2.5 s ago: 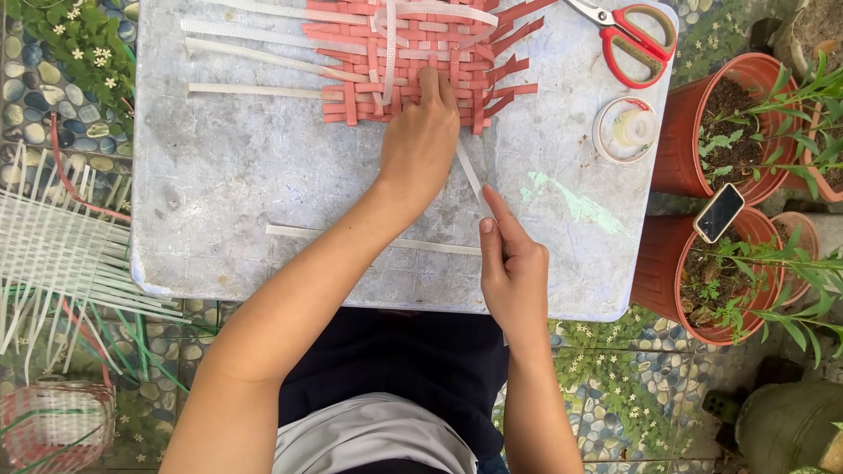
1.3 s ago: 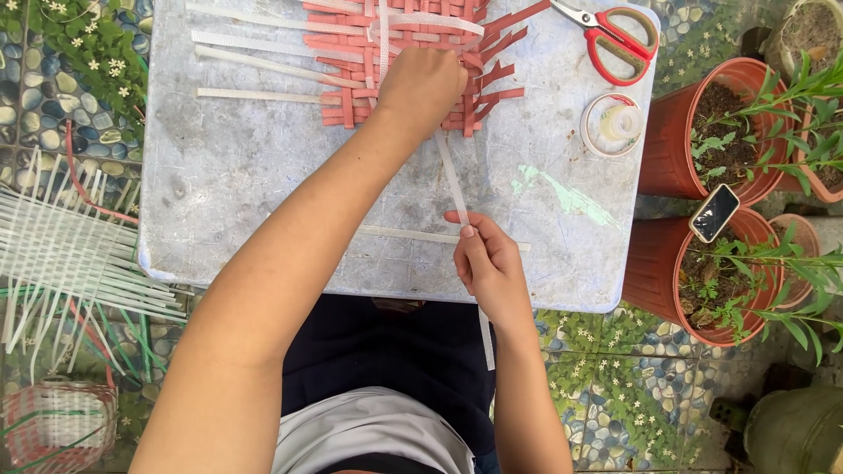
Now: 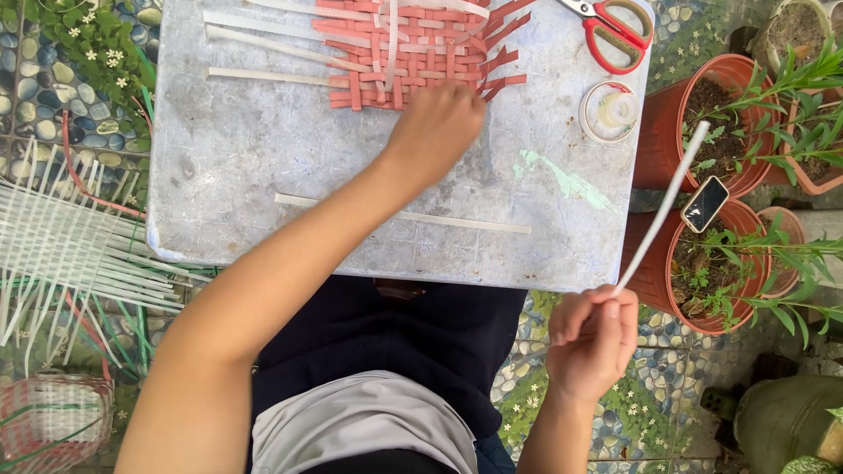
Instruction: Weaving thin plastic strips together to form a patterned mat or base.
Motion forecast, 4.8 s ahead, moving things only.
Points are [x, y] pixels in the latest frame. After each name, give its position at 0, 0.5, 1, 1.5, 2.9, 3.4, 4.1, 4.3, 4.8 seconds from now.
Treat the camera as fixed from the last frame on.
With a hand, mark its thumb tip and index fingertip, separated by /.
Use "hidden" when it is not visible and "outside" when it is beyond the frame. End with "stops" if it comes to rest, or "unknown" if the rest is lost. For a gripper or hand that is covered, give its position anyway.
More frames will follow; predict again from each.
white plastic strip: [622, 283] [615, 257] [607, 203] outside outside outside outside outside outside
white plastic strip: [406, 216] [404, 224] [440, 54] outside outside outside outside outside outside
left hand: [438, 114]/[455, 123] [424, 223]/[436, 220] [454, 37]/[465, 17] outside outside outside outside outside outside
right hand: [606, 302]/[588, 309] [593, 269]/[604, 249] [597, 217]/[609, 186] outside outside outside outside outside outside

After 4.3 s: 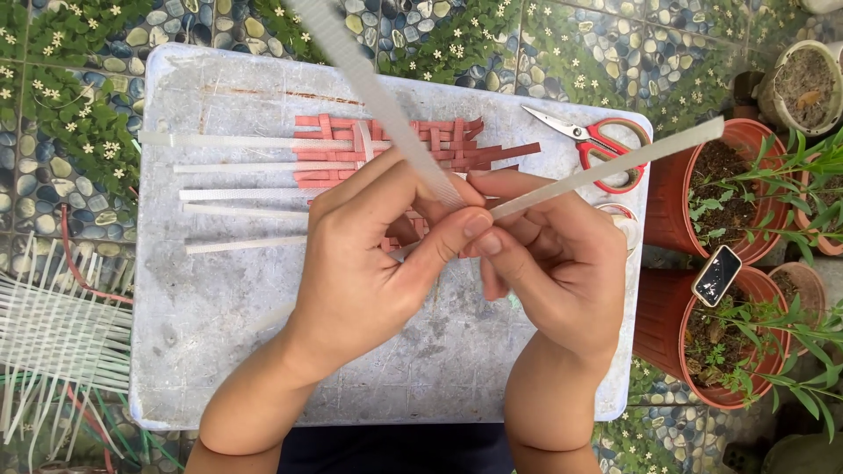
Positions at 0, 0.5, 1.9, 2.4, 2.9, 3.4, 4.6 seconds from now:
white plastic strip: [441, 187] [435, 166] [494, 223] [501, 235] [501, 247] [505, 247] [505, 188]
white plastic strip: [495, 213] [477, 212] [487, 230] [492, 240] [500, 247] [505, 247] [470, 212]
left hand: [484, 213]/[476, 205] [466, 194]/[439, 207] [469, 223]/[483, 205] [475, 239]/[488, 207] [482, 252]/[493, 218] [479, 246]/[487, 232] [452, 223]/[446, 191]
right hand: [487, 235]/[485, 182] [481, 222]/[479, 206] [506, 235]/[502, 230] [508, 251]/[508, 237] [506, 259]/[525, 240] [507, 256]/[543, 227] [519, 208]/[515, 205]

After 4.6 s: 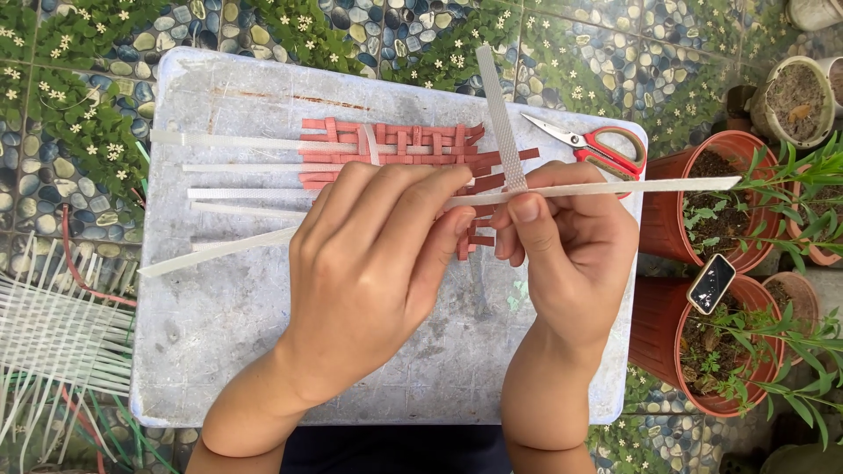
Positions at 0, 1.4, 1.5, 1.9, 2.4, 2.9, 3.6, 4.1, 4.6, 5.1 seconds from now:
white plastic strip: [514, 178] [465, 182] [466, 197] [486, 228] [487, 221] [496, 223] [428, 188] [445, 180] [548, 150] [650, 143]
white plastic strip: [481, 199] [475, 213] [472, 229] [482, 269] [481, 252] [487, 253] [418, 217] [440, 205] [517, 188] [610, 202]
left hand: [467, 205]/[459, 176] [465, 208]/[451, 224] [469, 227]/[442, 244] [480, 266]/[437, 284] [478, 257]/[450, 268] [466, 274]/[481, 250] [431, 213]/[416, 229] [444, 201]/[421, 214] [424, 230]/[442, 170] [354, 299]/[385, 232]
right hand: [527, 196]/[523, 196] [541, 230]/[508, 205] [588, 251]/[519, 226] [527, 298]/[513, 265] [494, 269]/[500, 242] [504, 261]/[522, 243] [447, 250]/[452, 201] [459, 217]/[468, 200] [551, 175]/[554, 181] [650, 174]/[642, 174]

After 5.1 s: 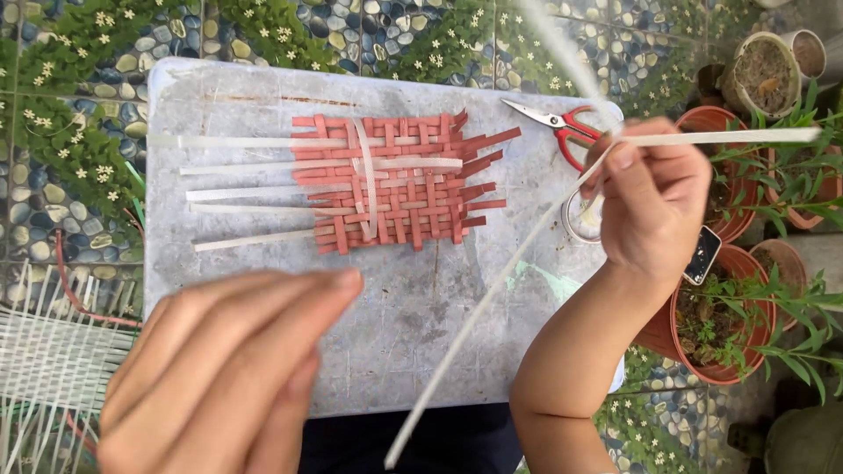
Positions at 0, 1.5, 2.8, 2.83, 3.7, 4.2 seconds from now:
white plastic strip: [610, 121] [409, 423] [376, 401] [377, 401] [381, 433] [379, 453]
white plastic strip: [580, 180] [397, 452] [374, 446] [370, 472] [384, 453] [373, 472]
left hand: [338, 276]/[362, 214] [398, 438]/[399, 441] outside/[338, 452] [351, 472]/[349, 452] [379, 472]/[392, 460] outside/[387, 465]
right hand: [613, 150]/[607, 151] [414, 419]/[409, 425] [372, 413]/[382, 422] [374, 415]/[382, 424] [402, 440]/[397, 436] [405, 469]/[387, 467]

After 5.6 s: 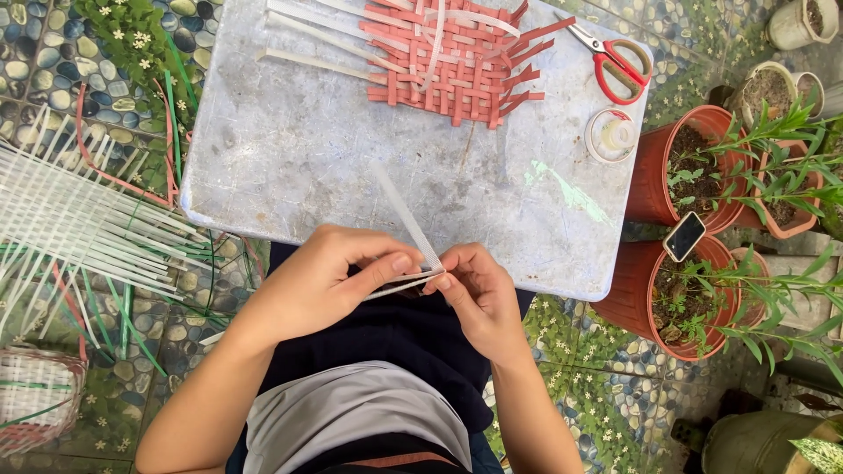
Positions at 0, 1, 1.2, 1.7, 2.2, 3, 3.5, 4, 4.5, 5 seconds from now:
white plastic strip: [429, 257] [452, 254] [459, 263] [455, 274] [473, 261] [488, 279] [492, 296] [472, 309] [471, 245] [468, 229]
white plastic strip: [408, 282] [428, 271] [432, 277] [433, 271] [453, 264] [467, 281] [473, 289] [440, 313] [462, 248] [455, 245]
left hand: [404, 258]/[425, 269] [434, 273]/[445, 273] [440, 277]/[453, 276] [444, 271]/[454, 274] [467, 260]/[475, 262] [481, 280]/[484, 286] [486, 294]/[496, 293] [465, 311]/[450, 313] [460, 250]/[471, 243] [461, 244]/[469, 228]
right hand: [438, 275]/[438, 270] [453, 273]/[451, 270] [454, 277]/[453, 277] [458, 279]/[459, 262] [476, 268]/[474, 270] [494, 279]/[486, 285] [491, 298]/[495, 304] [471, 312]/[475, 323] [478, 256]/[483, 230] [473, 249]/[481, 230]

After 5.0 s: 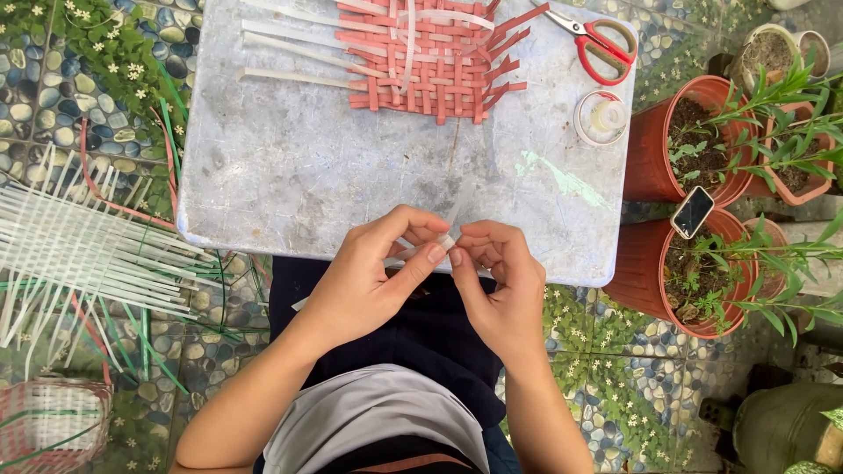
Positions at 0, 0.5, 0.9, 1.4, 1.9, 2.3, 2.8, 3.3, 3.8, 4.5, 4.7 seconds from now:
white plastic strip: [449, 230] [453, 232] [446, 245] [452, 249] [457, 248] [482, 244] [523, 236] [469, 264] [431, 284] stops
white plastic strip: [437, 248] [424, 264] [419, 276] [426, 271] [428, 270] [450, 272] [486, 272] [451, 301] [429, 322] [419, 323] [407, 311]
left hand: [441, 246]/[449, 229] [440, 265]/[461, 241] [444, 272]/[449, 242] [447, 264]/[453, 230] [443, 265]/[456, 217] [429, 276]/[442, 237] [327, 324]/[340, 298] [436, 299]/[447, 287] [428, 308]/[440, 302] [419, 300]/[430, 294] [414, 287]/[422, 290]
right hand: [457, 249]/[463, 230] [461, 255]/[461, 245] [426, 323]/[460, 266] [505, 299]/[463, 264] [468, 258]/[466, 255] [491, 257]/[489, 255] [531, 242]/[529, 246] [475, 260]/[467, 260] [442, 273]/[429, 278] [427, 274]/[420, 283] [434, 271]/[429, 281]

